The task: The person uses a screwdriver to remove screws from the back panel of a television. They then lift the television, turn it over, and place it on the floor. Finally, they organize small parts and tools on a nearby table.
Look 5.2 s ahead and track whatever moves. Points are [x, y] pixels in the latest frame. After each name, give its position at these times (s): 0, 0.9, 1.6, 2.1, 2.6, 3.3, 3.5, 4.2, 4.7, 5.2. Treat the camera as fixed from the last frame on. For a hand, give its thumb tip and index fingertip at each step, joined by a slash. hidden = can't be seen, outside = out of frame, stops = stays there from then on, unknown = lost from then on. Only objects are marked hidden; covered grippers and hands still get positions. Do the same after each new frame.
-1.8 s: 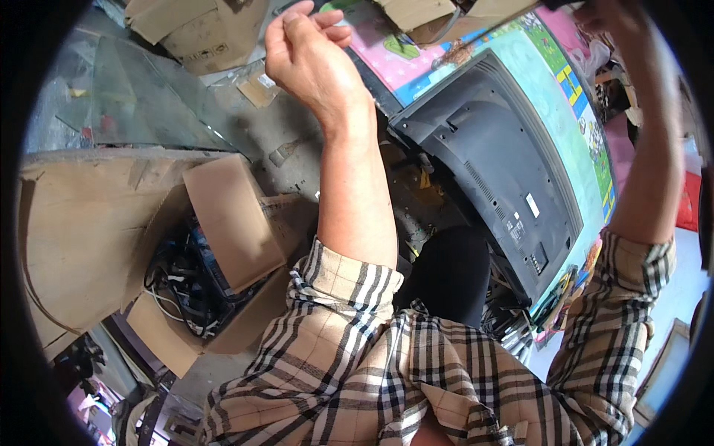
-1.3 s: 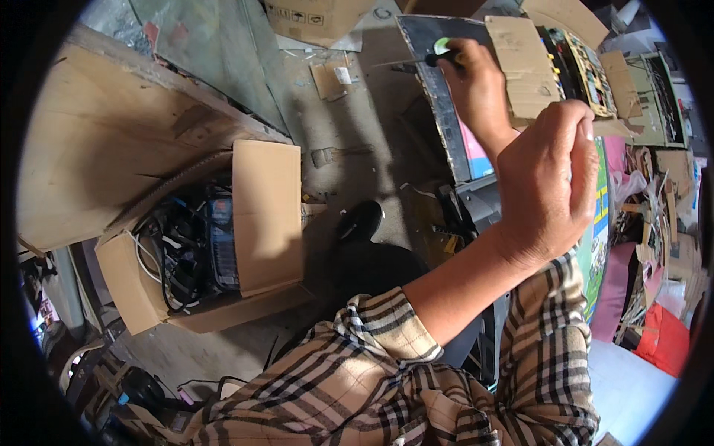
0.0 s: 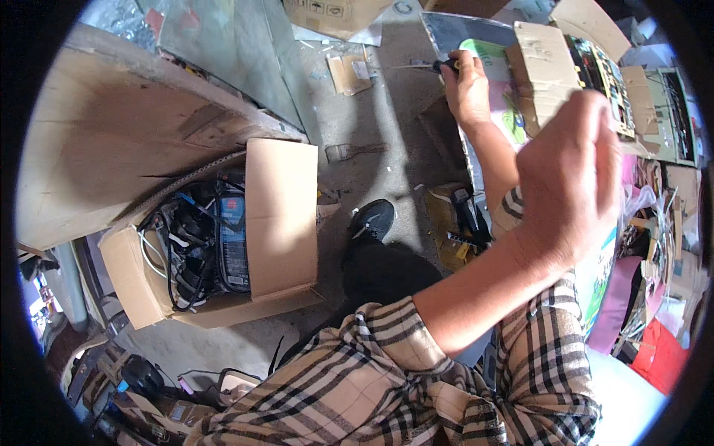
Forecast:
long screwdriver with black and yellow handle: [422, 66] [566, 328] [540, 344] [537, 345] [530, 341] [555, 350] [587, 357] [613, 348] [626, 337] [625, 350]
left hand: [603, 118]/[599, 121] [553, 208]/[544, 215] [545, 244]/[542, 247] [548, 252]/[542, 254] [554, 262]/[550, 263] [553, 309]/[551, 304] [561, 300]/[559, 287] [514, 299]/[531, 280] stops
right hand: [445, 67]/[454, 54] [564, 401]/[570, 395] [538, 405]/[543, 399] [536, 404]/[540, 398] [537, 398]/[537, 391] [588, 395]/[591, 388] [617, 400]/[622, 391] [637, 371]/[646, 365] [656, 346]/[666, 332] [655, 343]/[652, 353]

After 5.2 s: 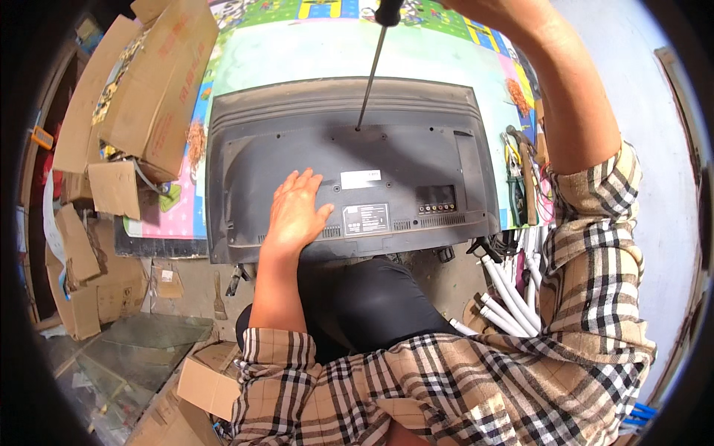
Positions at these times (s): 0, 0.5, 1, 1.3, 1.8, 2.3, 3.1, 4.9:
long screwdriver with black and yellow handle: [377, 54] [370, 54] [372, 56] [369, 54] [362, 55] [369, 57] [367, 58] [348, 71]
left hand: [327, 206]/[315, 177] [322, 206]/[311, 178] [320, 205]/[310, 176] [322, 205]/[311, 175] [325, 191]/[316, 166] [350, 156]/[338, 129] [347, 156]/[334, 129] [337, 157]/[326, 128]

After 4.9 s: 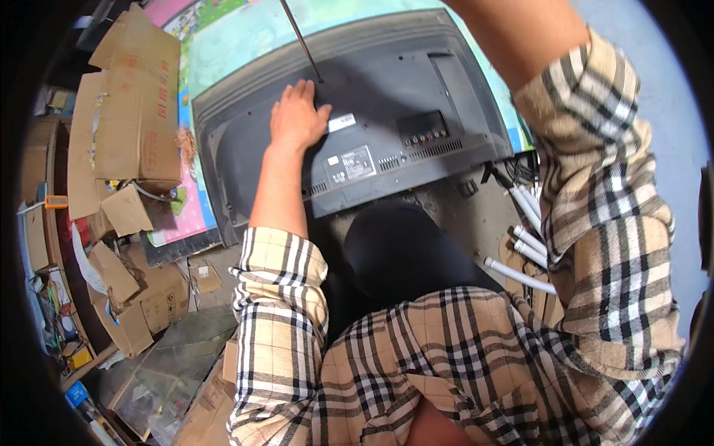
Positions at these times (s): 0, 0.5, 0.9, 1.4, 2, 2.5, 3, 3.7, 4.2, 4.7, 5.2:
long screwdriver with black and yellow handle: [292, 22] outside [279, 5] [281, 1] outside [491, 60] [487, 83] stops
left hand: [324, 108]/[307, 83] [332, 108]/[312, 83] [334, 106]/[312, 81] [335, 103]/[313, 80] [326, 107]/[307, 82] [282, 114]/[265, 94] [224, 230]/[214, 235] [237, 238]/[228, 247] [240, 240]/[233, 250] [214, 201]/[215, 207] [193, 203]/[193, 219]

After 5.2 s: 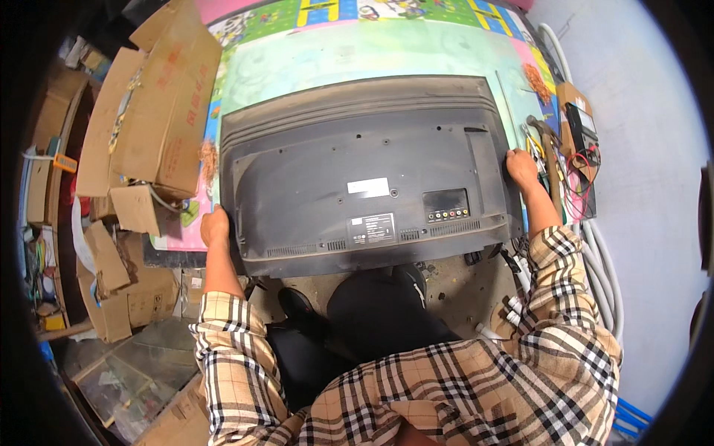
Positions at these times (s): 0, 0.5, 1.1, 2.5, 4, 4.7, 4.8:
black flat-screen television: [363, 176] [363, 184] [345, 132] [348, 142] [348, 139] [375, 180] [371, 224]
left hand: [218, 205]/[213, 219] [215, 211]/[219, 218] [152, 189]/[166, 190] [154, 182]/[162, 168] [192, 98]/[169, 83] [201, 237]/[158, 225] [228, 276]/[171, 272]
right hand: [509, 151]/[513, 157] [516, 147]/[514, 153] [540, 109]/[529, 109] [580, 119]/[571, 106] [549, 43]/[534, 37] [597, 155]/[589, 133] [600, 193]/[593, 165]

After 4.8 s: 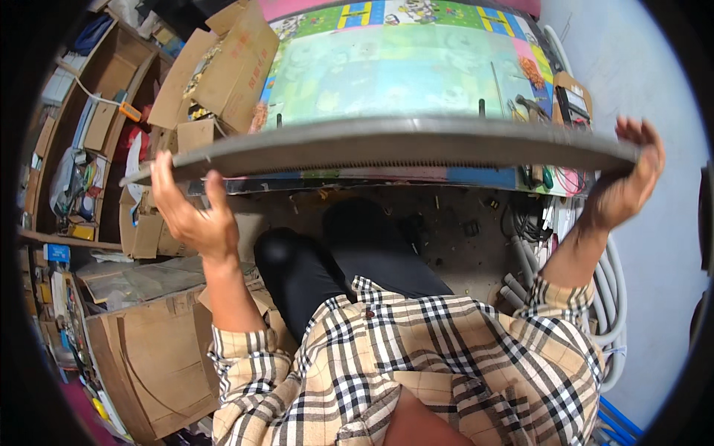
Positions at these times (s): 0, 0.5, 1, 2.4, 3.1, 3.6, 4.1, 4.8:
black flat-screen television: [385, 145] [365, 202] [394, 173] [358, 63] [296, 38] [326, 49] [332, 68] [342, 57]
left hand: [218, 160]/[169, 148] [261, 255]/[198, 249] [230, 247]/[192, 220] [205, 115]/[209, 115] [127, 120]/[158, 108] [160, 112]/[175, 116] [156, 123]/[167, 123] [168, 31]/[180, 28]
right hand: [653, 148]/[644, 119] [627, 279]/[635, 224] [639, 232]/[641, 194] [570, 0]/[571, 6] [670, 121]/[654, 104] [644, 90]/[635, 104] [613, 103]/[633, 148] [628, 252]/[621, 293]

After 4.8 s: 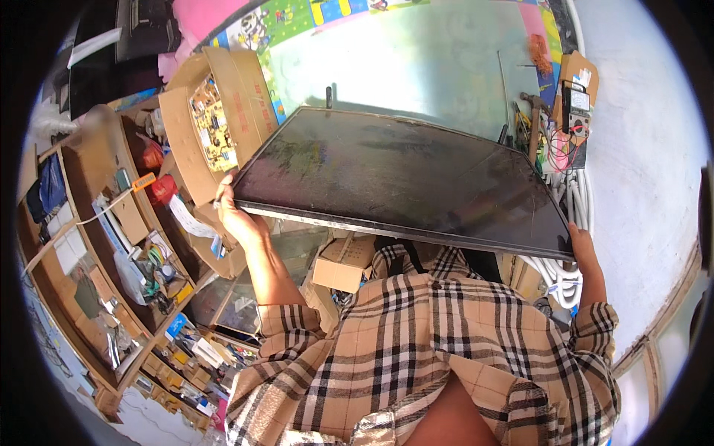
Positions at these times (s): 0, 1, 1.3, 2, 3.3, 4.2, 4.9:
black flat-screen television: [402, 178] [371, 83] [375, 71] [379, 63] [454, 74] [449, 55] [450, 41]
right hand: [572, 220]/[571, 236] [436, 226]/[422, 253] [411, 226]/[390, 240] [432, 205]/[435, 223] unknown

